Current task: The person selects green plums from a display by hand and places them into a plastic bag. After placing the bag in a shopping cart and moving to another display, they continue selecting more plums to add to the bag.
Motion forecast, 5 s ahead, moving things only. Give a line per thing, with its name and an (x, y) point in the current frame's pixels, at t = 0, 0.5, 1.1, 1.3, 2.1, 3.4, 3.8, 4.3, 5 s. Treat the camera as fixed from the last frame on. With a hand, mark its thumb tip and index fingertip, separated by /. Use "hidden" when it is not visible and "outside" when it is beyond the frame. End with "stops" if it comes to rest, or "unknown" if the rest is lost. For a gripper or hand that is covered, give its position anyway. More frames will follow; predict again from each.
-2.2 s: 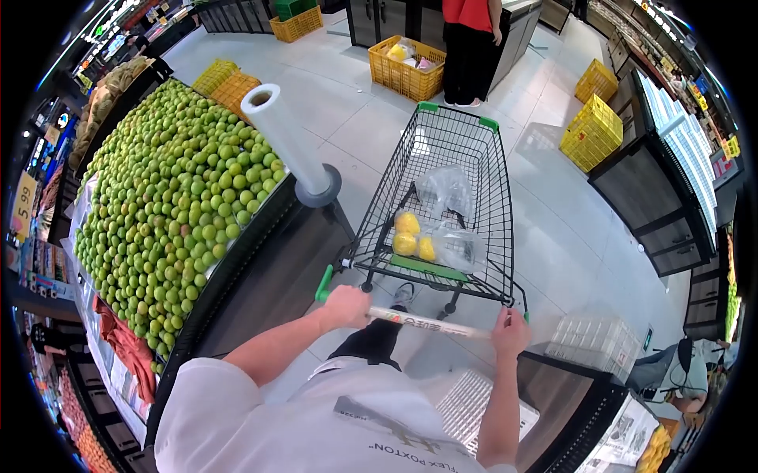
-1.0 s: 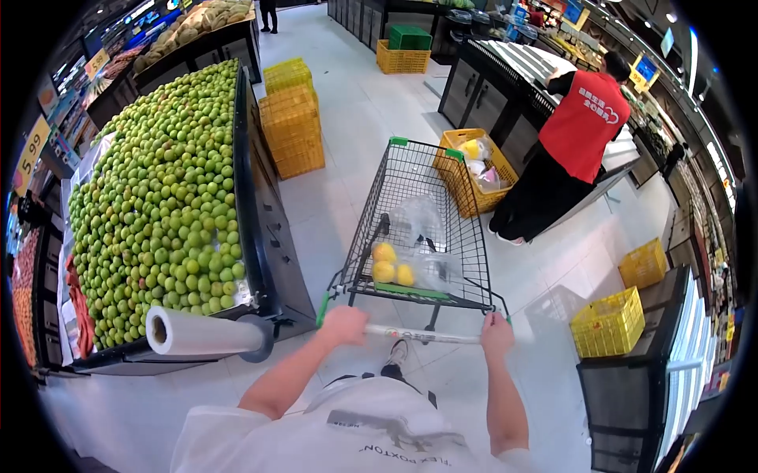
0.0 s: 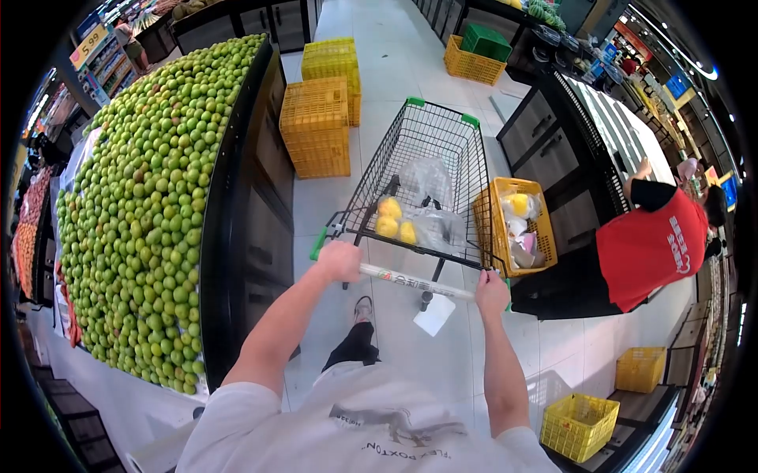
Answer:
wire shopping cart with green trim: (422, 192) (424, 121) (428, 68) (428, 55) (418, 21) outside outside outside outside
left hand: (348, 271)/(350, 266) (374, 182)/(375, 180) (395, 107)/(392, 108) (395, 93)/(393, 92) (400, 43)/(399, 45) (399, 16)/(396, 17) (401, 13)/(399, 15) (389, 6)/(386, 8) (352, 2)/(349, 4)
right hand: (483, 271)/(485, 279) (490, 180)/(493, 190) (479, 105)/(481, 112) (462, 85)/(465, 93) (448, 40)/(451, 47) (419, 6)/(423, 9) (411, 3)/(414, 5) outside outside

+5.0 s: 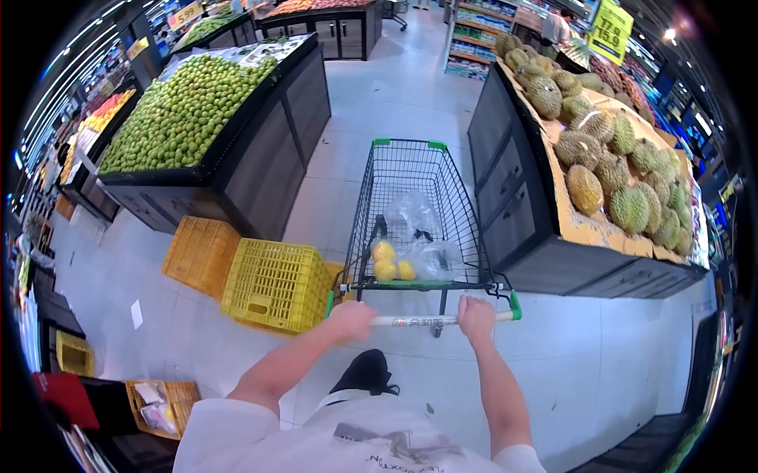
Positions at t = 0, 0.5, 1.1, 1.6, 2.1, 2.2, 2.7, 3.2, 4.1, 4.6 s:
wire shopping cart with green trim: (412, 231) (401, 180) (390, 141) (370, 121) (351, 111) (346, 109) (328, 100) (328, 91) (330, 84) (320, 69)
clear plastic bag for plums: (436, 261) (436, 261) (436, 261) (436, 261) (436, 261) (436, 261) (436, 261) (436, 261) (343, 98) (287, 41)
left hand: (366, 329)/(368, 322) (375, 252)/(373, 249) (374, 181)/(371, 180) (341, 151)/(337, 150) (311, 136)/(308, 136) (306, 133)/(304, 133) (288, 115)/(287, 116) (286, 98)/(286, 99) (290, 90)/(289, 90) (292, 56)/(275, 49)
right hand: (463, 298)/(467, 309) (454, 218)/(458, 229) (438, 154)/(444, 164) (395, 128)/(404, 139) (362, 115)/(371, 122) (357, 112)/(366, 118) (332, 101)/(341, 106) (325, 90)/(333, 94) (350, 96)/(351, 93) (297, 47)/(291, 44)

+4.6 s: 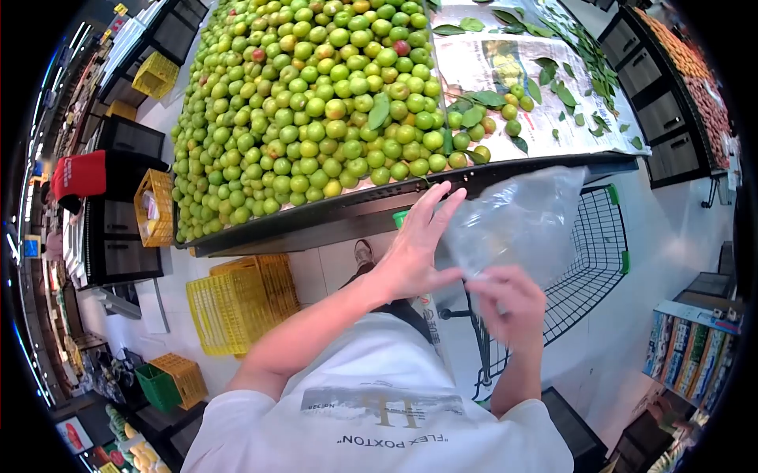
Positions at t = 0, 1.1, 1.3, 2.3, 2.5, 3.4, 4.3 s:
clear plastic bag for plums: (516, 225) (205, 163) (218, 171) (225, 148) (225, 149) (212, 134) (224, 145)
left hand: (461, 272)/(464, 194) (192, 182)/(186, 168) (187, 165)/(186, 159) (196, 156)/(200, 154) (194, 157)/(199, 155) (208, 143)/(205, 119) (243, 56)/(242, 37)
right hand: (483, 292)/(473, 283) (242, 186)/(228, 171) (258, 188)/(253, 179) (295, 34)/(307, 17) (296, 18)/(314, 11) (227, 155)/(223, 137) (242, 93)/(240, 86)

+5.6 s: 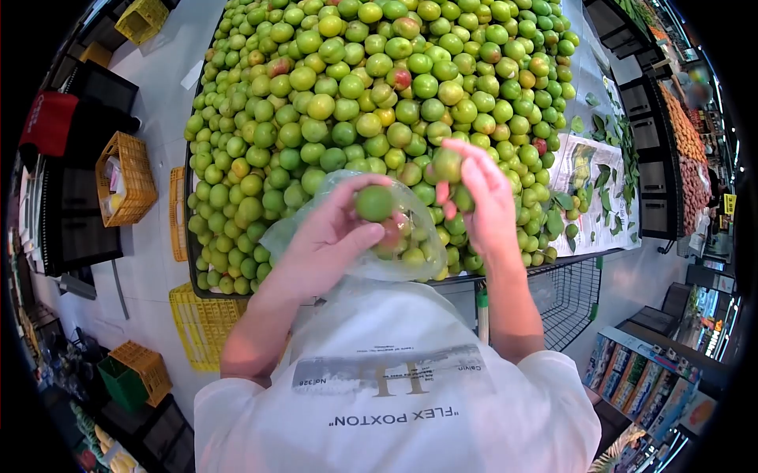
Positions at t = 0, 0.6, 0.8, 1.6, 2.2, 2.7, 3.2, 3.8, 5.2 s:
clear plastic bag for plums: (361, 234) (352, 246) (353, 247) (376, 221) (362, 232) (371, 243) (368, 236) (368, 236) (359, 242)
green plum: (374, 202) (350, 229) (349, 235) (351, 231) (351, 231) hidden hidden hidden hidden
pair of green plums: (452, 177) (373, 234) (371, 240) hidden hidden hidden hidden hidden hidden
pair of green plums: hidden hidden hidden hidden hidden hidden (454, 171) (480, 172) hidden
green plum: hidden hidden hidden hidden hidden hidden hidden (314, 107) (274, 213)
left hand: (386, 237)/(394, 188) (324, 238)/(345, 208) (336, 249)/(345, 217) (325, 164)/(323, 160) (328, 177)/(326, 169) (379, 182)/(376, 171) (315, 128)/(318, 93) (332, 126)/(336, 97) (290, 226)/(265, 187)
right hand: (461, 163)/(442, 146) (370, 263)/(359, 235) (379, 261)/(376, 223) (434, 169)/(442, 170) (401, 274)/(394, 264) (407, 252)/(414, 236) (449, 195)/(432, 160) (505, 166)/(483, 143) (380, 234)/(372, 201)

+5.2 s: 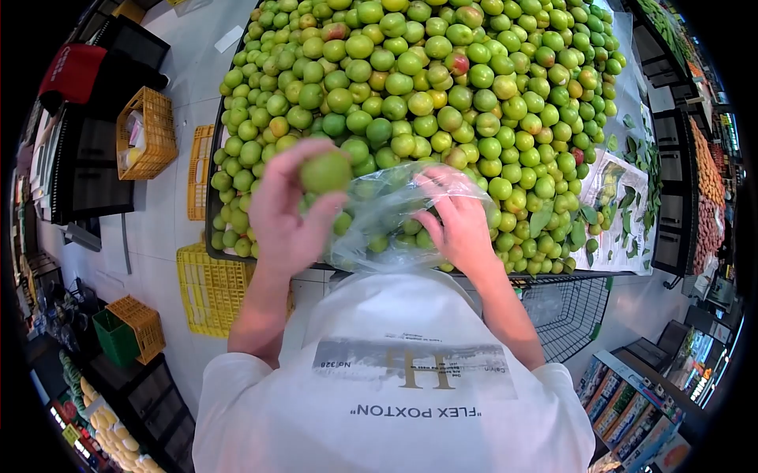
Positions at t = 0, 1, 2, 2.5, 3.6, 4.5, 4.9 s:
clear plastic bag for plums: (397, 219) (404, 221) (416, 216) (415, 215) (382, 219) (418, 202) (399, 211)
green plum: hidden hidden hidden hidden (393, 27) (434, 234) (426, 213)
left hand: (340, 187)/(319, 142) (338, 238)/(350, 218) (403, 216)/(411, 180) (399, 234)/(411, 206) (399, 39)/(396, 12) (436, 259)/(433, 211) (430, 232)/(423, 206)
right hand: (418, 214)/(418, 179) (436, 208)/(437, 181) (470, 155)/(466, 138) (509, 108)/(503, 77) (419, 223)/(422, 189) (419, 219)/(426, 182) (442, 214)/(433, 184)

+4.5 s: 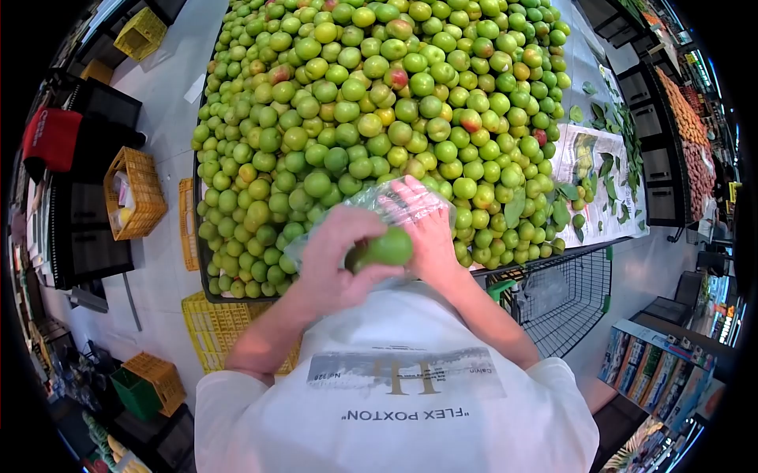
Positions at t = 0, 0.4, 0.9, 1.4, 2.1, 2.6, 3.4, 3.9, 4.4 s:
clear plastic bag for plums: (385, 219) (364, 234) (377, 237) (375, 243) (383, 246) (387, 227) (380, 226) stops
green plum: (388, 247) (392, 227) (398, 230) hidden hidden hidden hidden hidden hidden
green plum: hidden hidden hidden hidden hidden hidden (354, 83) (339, 102) (373, 223)
pair of green plums: hidden hidden hidden hidden hidden hidden (462, 110) (469, 116) (388, 228)
left hand: (398, 269)/(380, 226) (400, 245)/(386, 222) (402, 251)/(390, 222) (338, 253)/(326, 246) (327, 241)/(315, 231) (356, 238)/(364, 200) (364, 106)/(371, 84) (323, 91)/(337, 76) (373, 240)/(380, 209)
right hand: (390, 234)/(386, 199) (409, 225)/(392, 199) (433, 209)/(437, 188) (439, 213)/(441, 205) (432, 207)/(449, 194) (419, 244)/(407, 190) (456, 116)/(460, 96) (480, 95)/(461, 90) (393, 247)/(381, 214)

